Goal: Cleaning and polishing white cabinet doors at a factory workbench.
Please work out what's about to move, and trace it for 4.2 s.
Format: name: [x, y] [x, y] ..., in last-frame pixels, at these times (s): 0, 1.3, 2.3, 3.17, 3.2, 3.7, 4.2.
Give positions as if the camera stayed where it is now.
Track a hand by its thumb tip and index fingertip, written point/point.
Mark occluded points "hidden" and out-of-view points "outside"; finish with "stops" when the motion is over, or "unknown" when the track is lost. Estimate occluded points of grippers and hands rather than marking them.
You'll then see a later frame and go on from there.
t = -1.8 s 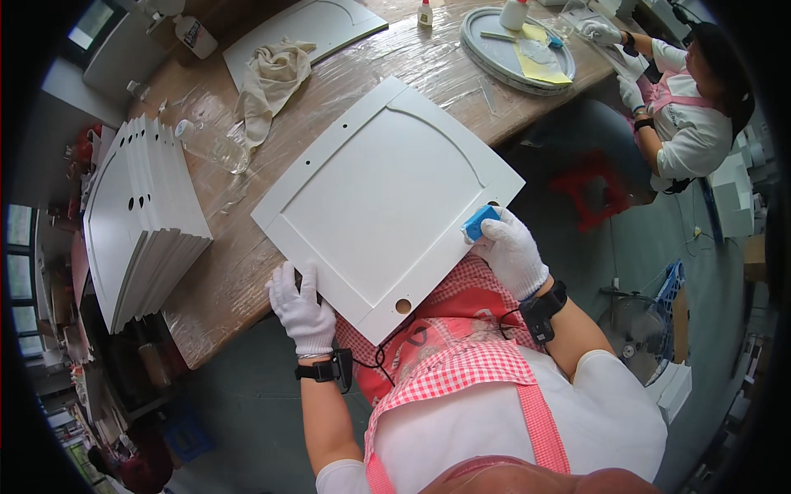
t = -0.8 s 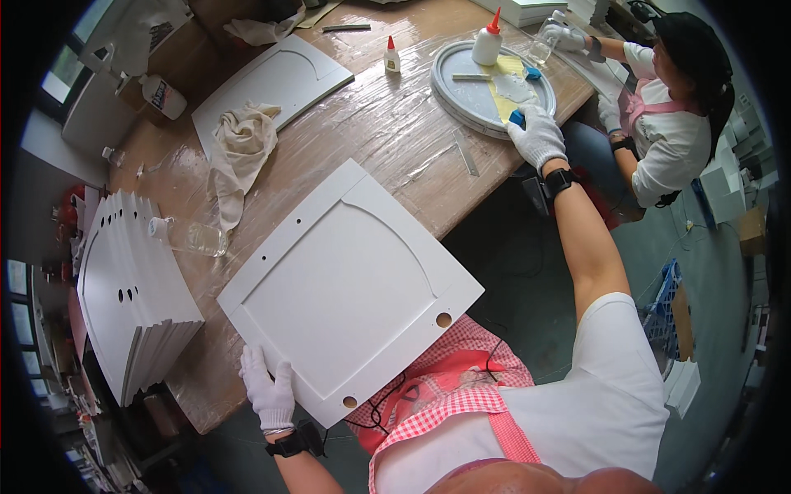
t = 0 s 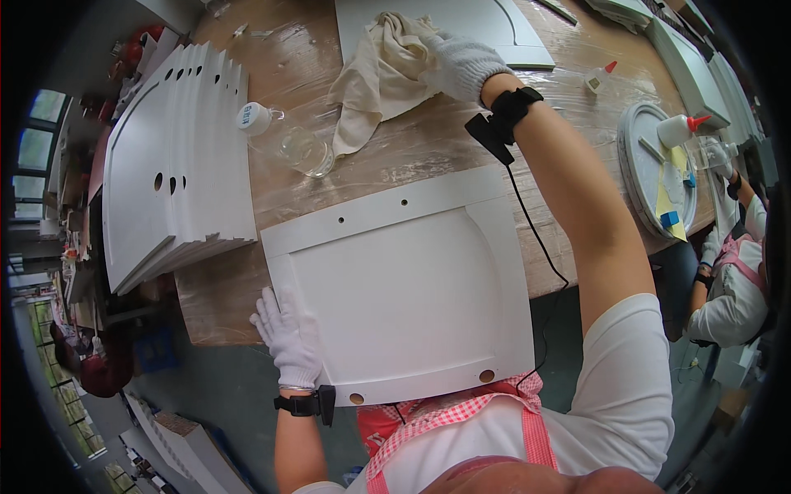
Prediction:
cream cloth rag: [383, 72] [553, 171] [545, 167] [535, 153] [538, 155] [528, 140] [522, 153]
left hand: [307, 318]/[281, 289] [307, 307]/[282, 280] [308, 308]/[284, 282] [310, 307]/[287, 281] [308, 308]/[286, 281] [325, 305]/[299, 277] [328, 309]/[302, 281]
right hand: [429, 70]/[431, 51] [477, 210]/[472, 204] [470, 193]/[469, 191] [481, 182]/[479, 178] [484, 183]/[482, 180] [483, 162]/[484, 160] [482, 125]/[485, 118]

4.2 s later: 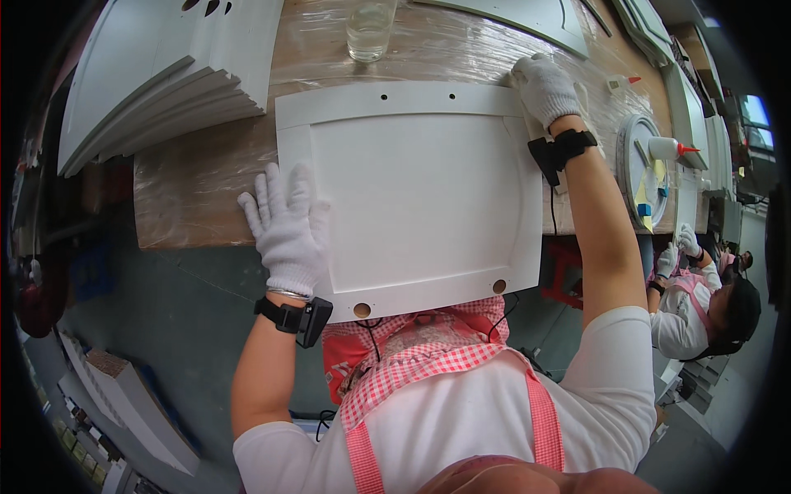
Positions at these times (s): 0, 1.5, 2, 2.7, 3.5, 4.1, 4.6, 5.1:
white cabinet door: [414, 198] [425, 190] [424, 200] [433, 192] [562, 274] [527, 53] [447, 174] [440, 198]
cream cloth rag: [550, 105] [578, 149] stops
left hand: [322, 205]/[301, 167] [344, 283]/[365, 253] [439, 269]/[430, 261] [391, 262]/[379, 251] [374, 314]/[477, 269] [281, 62]/[285, 32] [325, 233]/[318, 202] [319, 232]/[320, 217]
right hand: [517, 71]/[519, 67] [516, 261]/[517, 239] [482, 270]/[509, 231] [504, 245]/[533, 215] [650, 235]/[638, 216] [707, 85]/[667, 43] [541, 208]/[540, 190] [535, 267]/[526, 255]

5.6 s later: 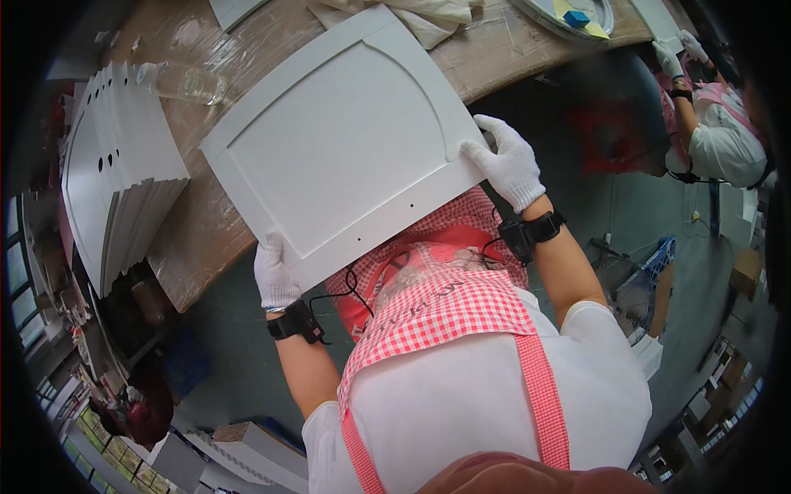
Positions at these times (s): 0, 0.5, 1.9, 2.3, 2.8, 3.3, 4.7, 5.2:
white cabinet door: [346, 144] [342, 151] [329, 175] [328, 176] [326, 180] [326, 181] [319, 191] [319, 191]
small blue block: [576, 19] [570, 23] [481, 150] [479, 152] [477, 154] [478, 151] [467, 169] [468, 144]
left hand: [269, 233]/[277, 220] [269, 241]/[276, 228] [290, 294]/[271, 264] [292, 297]/[272, 266] [294, 298]/[272, 267] [296, 299]/[273, 267] [278, 313]/[255, 278] [282, 313]/[258, 278]
right hand: [466, 144]/[476, 124] [557, 25]/[582, 15] [478, 156]/[485, 128] [476, 158]/[481, 132] [474, 159]/[479, 133] [475, 156]/[481, 130] [466, 170]/[469, 146] [467, 151]/[470, 126]

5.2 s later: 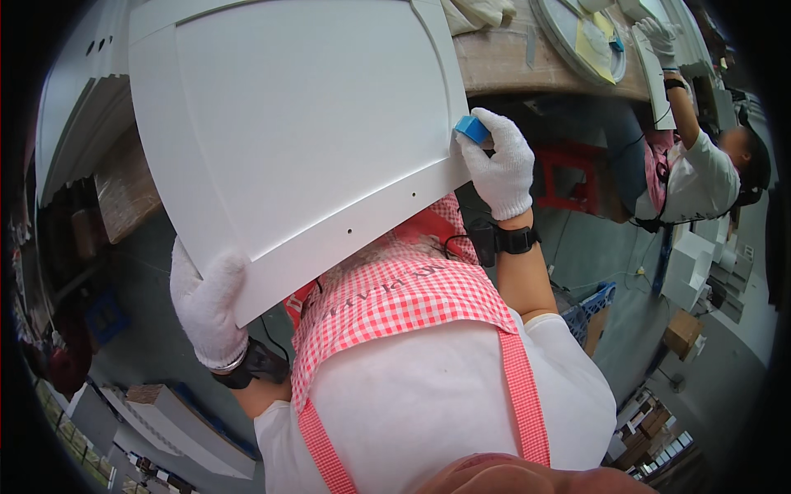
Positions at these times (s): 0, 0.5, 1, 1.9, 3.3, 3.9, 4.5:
white cabinet door: [307, 127] [309, 126] [309, 121] [307, 109] [288, 124] [271, 144] [267, 150]
small blue block: [472, 128] [476, 117] [471, 99] outside [405, 44] [281, 225] [281, 232]
left hand: [226, 254]/[208, 210] [226, 253]/[208, 210] [224, 247]/[210, 205] [225, 240]/[216, 199] [171, 235]/[228, 182] [165, 245]/[229, 178] [176, 243]/[231, 183]
right hand: [463, 138]/[476, 115] [466, 125]/[480, 101] [460, 106]/[475, 82] [420, 11]/outside [419, 60]/[422, 19] [292, 240]/[256, 213] [292, 240]/[258, 219]

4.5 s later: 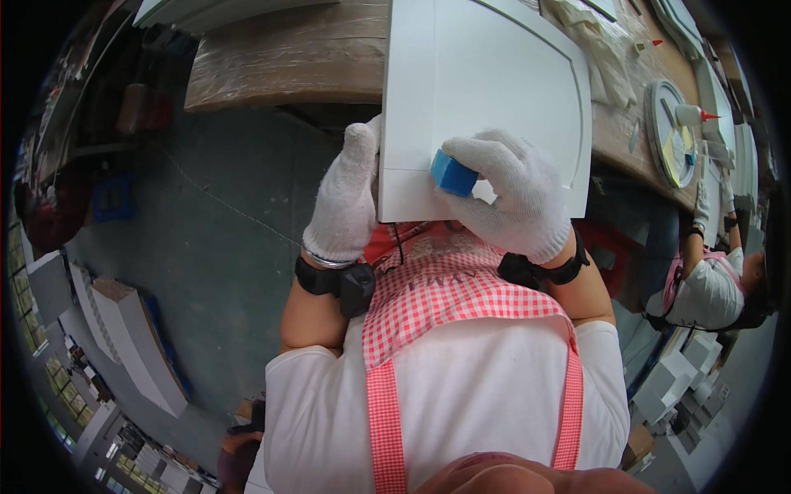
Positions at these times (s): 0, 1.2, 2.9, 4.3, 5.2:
white cabinet door: [494, 101] [455, 124] [486, 83] outside outside
small blue block: [454, 173] [671, 159] stops
cream cloth rag: [599, 52] [599, 52] [536, 145] [631, 9] [606, 93]
left hand: [349, 119]/[417, 108] [337, 138]/[351, 135] [409, 129]/[417, 134] outside outside
right hand: [451, 186]/[448, 149] [666, 158]/[676, 155] [549, 128]/[545, 109] [682, 36]/[680, 14] [584, 94]/[591, 92]

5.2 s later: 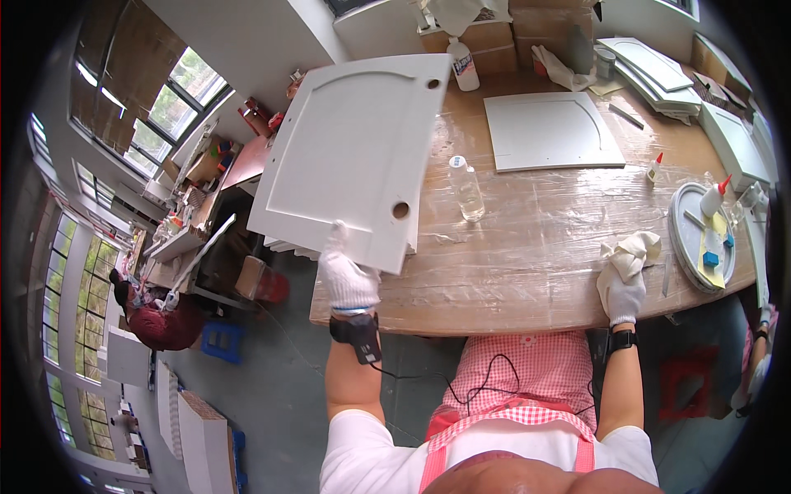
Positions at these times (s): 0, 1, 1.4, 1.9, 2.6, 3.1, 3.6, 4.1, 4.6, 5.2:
white cabinet door: [349, 154] [336, 165] stops
cream cloth rag: [630, 257] [624, 254] [631, 259] [625, 258] [624, 257] [629, 254] [620, 331] [637, 282] [636, 275] [635, 274]
clear plastic bottle: [466, 189] [466, 189] [466, 178] [421, 164] [442, 170] [442, 170] [442, 170] [442, 170] [424, 165] [537, 198]
white cabinet door: [550, 130] [550, 130] [550, 130] [550, 130] [564, 137] [559, 175] [538, 254] [524, 281] [515, 296] [515, 296]
left hand: [339, 220]/[346, 210] [400, 229]/[402, 232] [486, 202]/[459, 183] [435, 181]/[405, 177] [537, 173]/[523, 152] [538, 222]/[523, 199] [508, 328]/[498, 298] [486, 358]/[484, 326] [442, 159]/[408, 151] [523, 198]/[522, 183]
right hand: [617, 265]/[623, 258] [606, 267]/[619, 261] [608, 277]/[622, 268] [599, 277]/[611, 268] [598, 278]/[610, 270] [603, 270]/[616, 264] [612, 347]/[620, 336] [637, 281]/[648, 279] [625, 289]/[640, 278] [627, 288]/[638, 278]

